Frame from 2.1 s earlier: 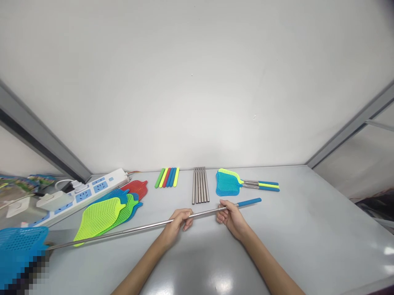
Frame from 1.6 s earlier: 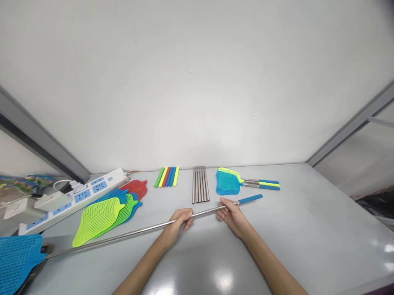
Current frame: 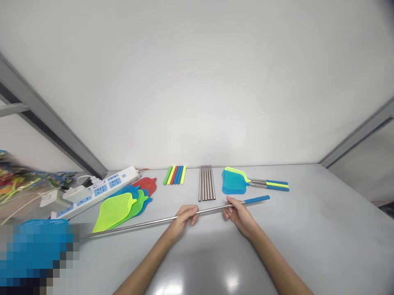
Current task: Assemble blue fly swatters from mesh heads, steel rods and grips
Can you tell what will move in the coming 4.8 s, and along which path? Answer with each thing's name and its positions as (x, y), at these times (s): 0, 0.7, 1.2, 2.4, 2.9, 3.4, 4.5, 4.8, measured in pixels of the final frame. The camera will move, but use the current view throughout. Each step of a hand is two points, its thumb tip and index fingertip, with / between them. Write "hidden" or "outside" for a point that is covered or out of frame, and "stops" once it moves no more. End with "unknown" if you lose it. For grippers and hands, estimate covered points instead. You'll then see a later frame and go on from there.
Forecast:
blue fly swatter with long telescopic steel rod: (175, 218) (177, 217) (177, 219) (179, 210) (179, 210) (179, 210) (181, 206) (181, 206)
left hand: (198, 208)/(193, 220) (199, 209)/(195, 220) (199, 210)/(193, 222) (195, 204)/(186, 216) (192, 204)/(182, 217) (187, 204)/(179, 217) (182, 202)/(173, 217) (180, 202)/(171, 217)
right hand: (230, 198)/(233, 211) (229, 199)/(234, 209) (231, 198)/(237, 210) (241, 196)/(249, 205) (243, 194)/(252, 203) (246, 193)/(256, 202) (251, 191)/(261, 200) (253, 190)/(262, 198)

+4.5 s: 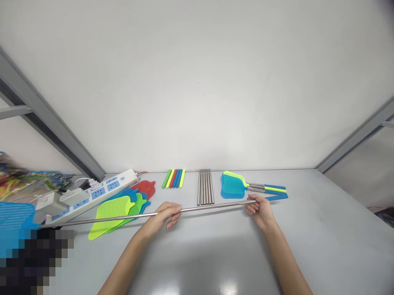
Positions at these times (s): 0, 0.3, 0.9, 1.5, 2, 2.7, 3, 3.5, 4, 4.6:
blue fly swatter with long telescopic steel rod: (180, 211) (180, 210) (181, 209) (183, 208) (188, 207) (196, 206) (194, 206) (171, 206) (175, 210) (178, 210)
left hand: (181, 206)/(172, 221) (179, 206)/(169, 221) (180, 205)/(169, 219) (181, 205)/(171, 219) (181, 203)/(170, 217) (174, 203)/(166, 220) (169, 203)/(159, 219) (168, 199)/(158, 216) (176, 205)/(163, 219) (179, 206)/(166, 220)
right hand: (249, 195)/(260, 204) (252, 195)/(261, 203) (253, 194)/(263, 203) (256, 192)/(264, 202) (260, 191)/(269, 203) (261, 189)/(264, 203) (263, 190)/(266, 204) (238, 194)/(241, 208) (239, 195)/(243, 209) (242, 195)/(246, 207)

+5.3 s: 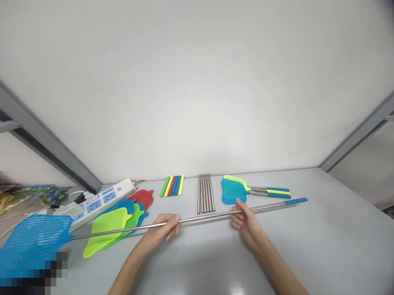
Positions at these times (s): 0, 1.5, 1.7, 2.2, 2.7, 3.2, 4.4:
blue fly swatter with long telescopic steel rod: (194, 219) (229, 222) (234, 225) (243, 238) (236, 239) (237, 235) (243, 225)
left hand: (180, 217)/(178, 236) (195, 223)/(204, 242) (198, 226)/(206, 249) (201, 230)/(208, 264) (206, 240)/(200, 262) (204, 234)/(199, 256) (171, 212)/(181, 223)
right hand: (239, 203)/(242, 214) (234, 212)/(231, 220) (228, 218)/(223, 225) (218, 227)/(215, 265) (214, 231)/(220, 269) (211, 230)/(218, 260) (222, 215)/(231, 235)

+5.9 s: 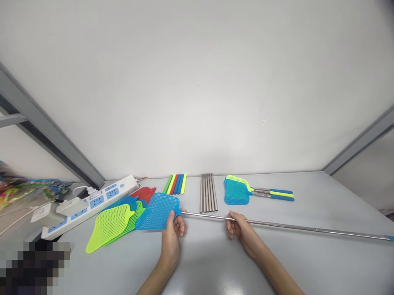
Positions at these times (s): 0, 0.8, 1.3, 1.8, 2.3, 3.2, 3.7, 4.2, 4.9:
left hand: (175, 211)/(184, 213) (186, 213)/(184, 214) (175, 211)/(183, 213) (176, 210)/(183, 213) (182, 210)/(185, 213) (182, 211)/(195, 217) (191, 168)/(190, 167) (157, 178)/(148, 185) (179, 187)/(171, 194)

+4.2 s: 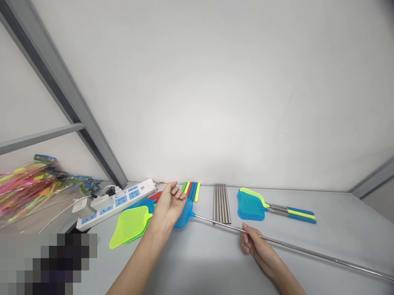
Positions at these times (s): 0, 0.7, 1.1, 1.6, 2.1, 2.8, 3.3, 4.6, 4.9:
blue fly swatter with long telescopic steel rod: (270, 239) (267, 239) (265, 223) (265, 205) (263, 206) (267, 211) (268, 211) (266, 217) (266, 216)
left hand: (179, 184)/(172, 189) (198, 193)/(191, 200) (222, 212)/(224, 221) (223, 212)/(229, 202) (218, 211)/(218, 215) (223, 213)/(216, 220) (222, 213)/(214, 222) (224, 217)/(223, 227) (222, 217)/(222, 225)
right hand: (245, 224)/(248, 242) (243, 223)/(247, 242) (243, 211)/(247, 229) (245, 194)/(246, 212) (242, 198)/(242, 222) (240, 201)/(237, 230) (238, 202)/(235, 231) (234, 205)/(230, 238) (232, 207)/(231, 236)

